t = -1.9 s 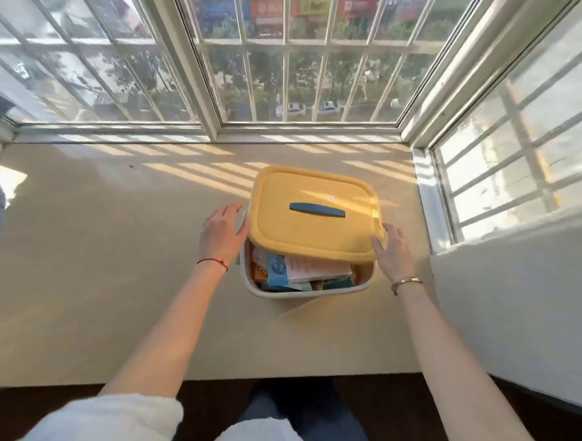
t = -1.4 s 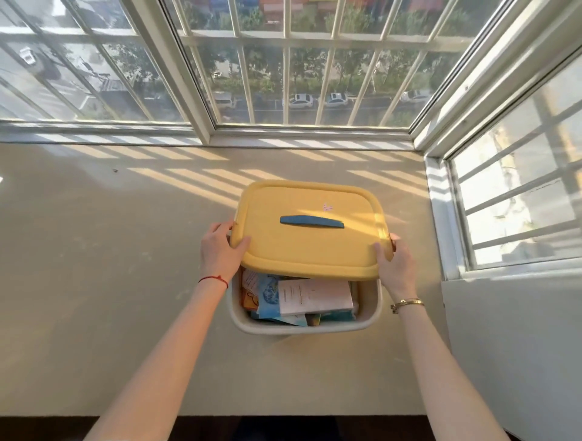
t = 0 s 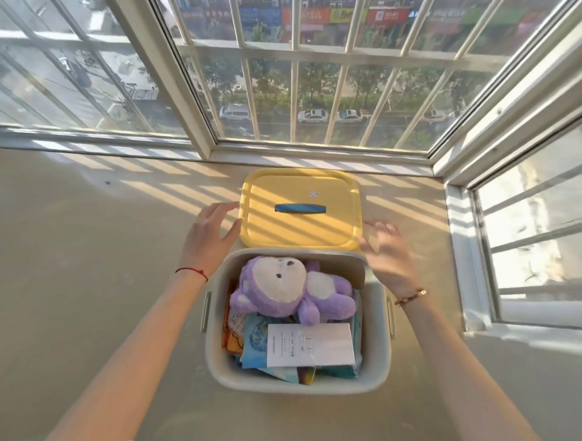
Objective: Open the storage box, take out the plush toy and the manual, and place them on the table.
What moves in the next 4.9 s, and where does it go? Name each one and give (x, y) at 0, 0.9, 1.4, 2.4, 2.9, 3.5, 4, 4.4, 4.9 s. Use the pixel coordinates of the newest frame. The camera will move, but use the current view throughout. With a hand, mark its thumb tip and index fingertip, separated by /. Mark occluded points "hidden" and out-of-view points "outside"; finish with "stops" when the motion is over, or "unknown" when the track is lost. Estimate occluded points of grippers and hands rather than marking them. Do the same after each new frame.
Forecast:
purple plush bear: (291, 289) (295, 291) (247, 299) (205, 380) outside outside outside outside outside
small white box: (310, 345) (310, 345) (310, 338) (317, 344) (273, 433) outside outside outside outside
left hand: (237, 222)/(237, 204) (296, 299)/(245, 274) (239, 299)/(200, 264) (167, 382)/(150, 323) outside outside outside outside outside
right hand: (359, 236)/(363, 223) (355, 344)/(363, 320) (331, 347)/(338, 320) (324, 357)/(317, 330) outside outside outside outside outside

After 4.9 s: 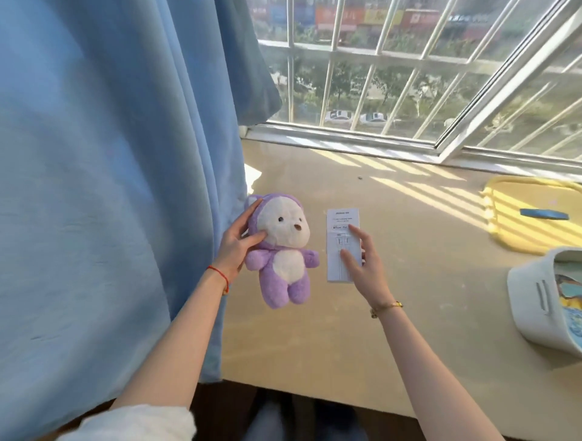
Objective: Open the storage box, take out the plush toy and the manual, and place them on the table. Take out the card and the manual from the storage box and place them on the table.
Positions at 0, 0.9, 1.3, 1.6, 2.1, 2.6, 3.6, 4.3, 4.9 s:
purple plush bear: (283, 248) (284, 235) (279, 233) stops
small white box: (344, 245) (326, 238) stops
left hand: (269, 231)/(261, 202) (276, 221)/(274, 203) (266, 227)/(264, 209) (265, 243)/(264, 227) (276, 325)/(280, 304) outside/(330, 433) outside outside outside
right hand: (344, 250)/(349, 228) (325, 243)/(330, 226) (330, 243)/(337, 225) (355, 268)/(361, 252) (422, 384)/(434, 361) outside outside outside outside

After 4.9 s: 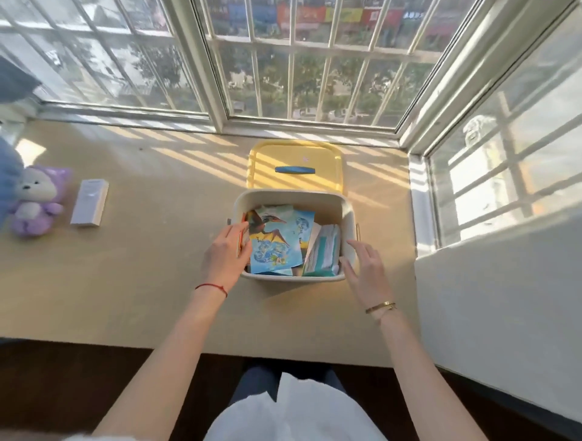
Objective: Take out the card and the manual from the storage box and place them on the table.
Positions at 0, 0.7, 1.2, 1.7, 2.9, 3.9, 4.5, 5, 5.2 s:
small white box: (312, 240) (312, 240) (307, 242) (296, 239) (272, 293) (27, 322) (21, 212) (66, 195) (81, 199)
blue dinosaur cards: (276, 239) (279, 237) (274, 233) (261, 233) (167, 306) outside outside (5, 226) (11, 230)
left hand: (249, 241)/(247, 226) (268, 252)/(259, 232) (258, 251)/(264, 232) (240, 253)/(250, 233) (150, 355)/(138, 324) outside outside outside outside
right hand: (343, 260)/(346, 241) (325, 237)/(329, 224) (314, 241)/(319, 227) (292, 245)/(299, 218) (271, 301)/(272, 263) (14, 331)/(22, 293) (11, 215)/(20, 189) (56, 197)/(65, 177) (74, 203)/(79, 184)

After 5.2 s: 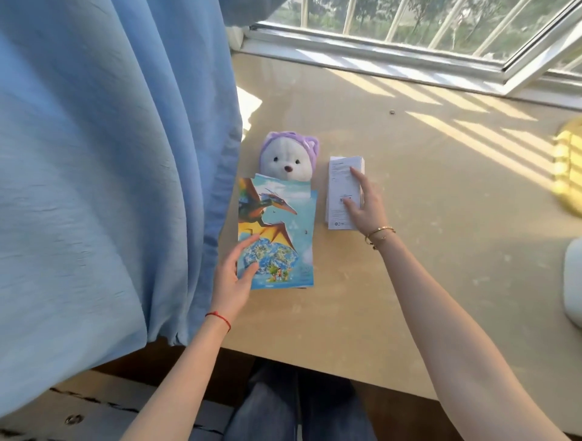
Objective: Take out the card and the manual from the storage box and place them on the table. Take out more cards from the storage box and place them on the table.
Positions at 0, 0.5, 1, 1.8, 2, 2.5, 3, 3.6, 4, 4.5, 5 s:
blue dinosaur cards: (276, 233) (272, 262) (273, 282) (273, 278) stops
left hand: (257, 263)/(258, 235) (252, 294)/(254, 269) (255, 316)/(254, 293) (249, 370)/(255, 335) (300, 403)/(316, 363) outside outside outside outside outside outside
right hand: (347, 201)/(352, 173) (360, 255)/(368, 226) (356, 316)/(365, 293) outside/(464, 426) outside outside outside outside outside outside outside

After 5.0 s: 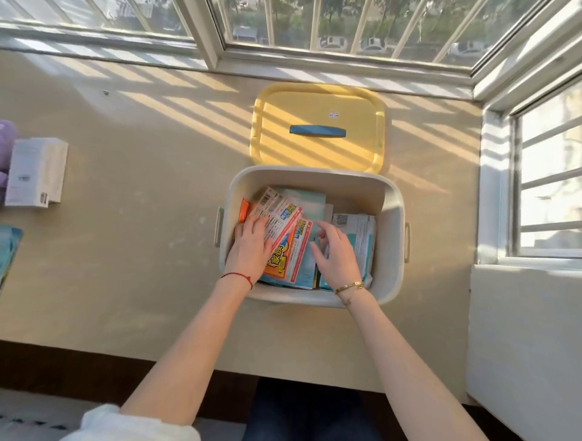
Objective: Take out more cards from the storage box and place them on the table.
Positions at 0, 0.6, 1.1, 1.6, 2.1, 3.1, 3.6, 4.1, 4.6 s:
blue dinosaur card: (302, 223) (302, 223) (285, 236) (292, 236) (271, 244) outside outside outside outside
orange and white card packets: (280, 235) (276, 229) (334, 236) (350, 235) (355, 257) outside outside outside outside
left hand: (268, 236)/(264, 215) (268, 243)/(263, 218) (276, 245)/(271, 217) (279, 252)/(288, 219) (250, 272)/(258, 235) outside outside outside outside
right hand: (311, 243)/(315, 222) (278, 242)/(277, 216) (355, 247)/(349, 226) (372, 248)/(368, 228) (384, 271)/(385, 248) outside/(175, 427) outside outside outside

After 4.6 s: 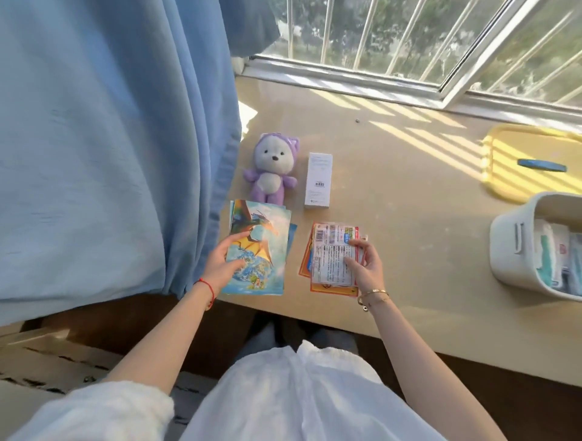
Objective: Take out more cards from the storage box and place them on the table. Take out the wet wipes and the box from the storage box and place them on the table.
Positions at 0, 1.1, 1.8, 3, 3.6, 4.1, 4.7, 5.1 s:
orange and white card packets: (335, 258) (316, 263) stops
left hand: (245, 263)/(251, 234) (247, 259)/(249, 241) (237, 258)/(245, 239) outside outside outside (561, 259)/(557, 242) (554, 258)/(555, 241)
right hand: (344, 256)/(349, 245) (326, 270)/(329, 256) (361, 322)/(375, 308) outside outside outside outside (557, 259)/(555, 236)

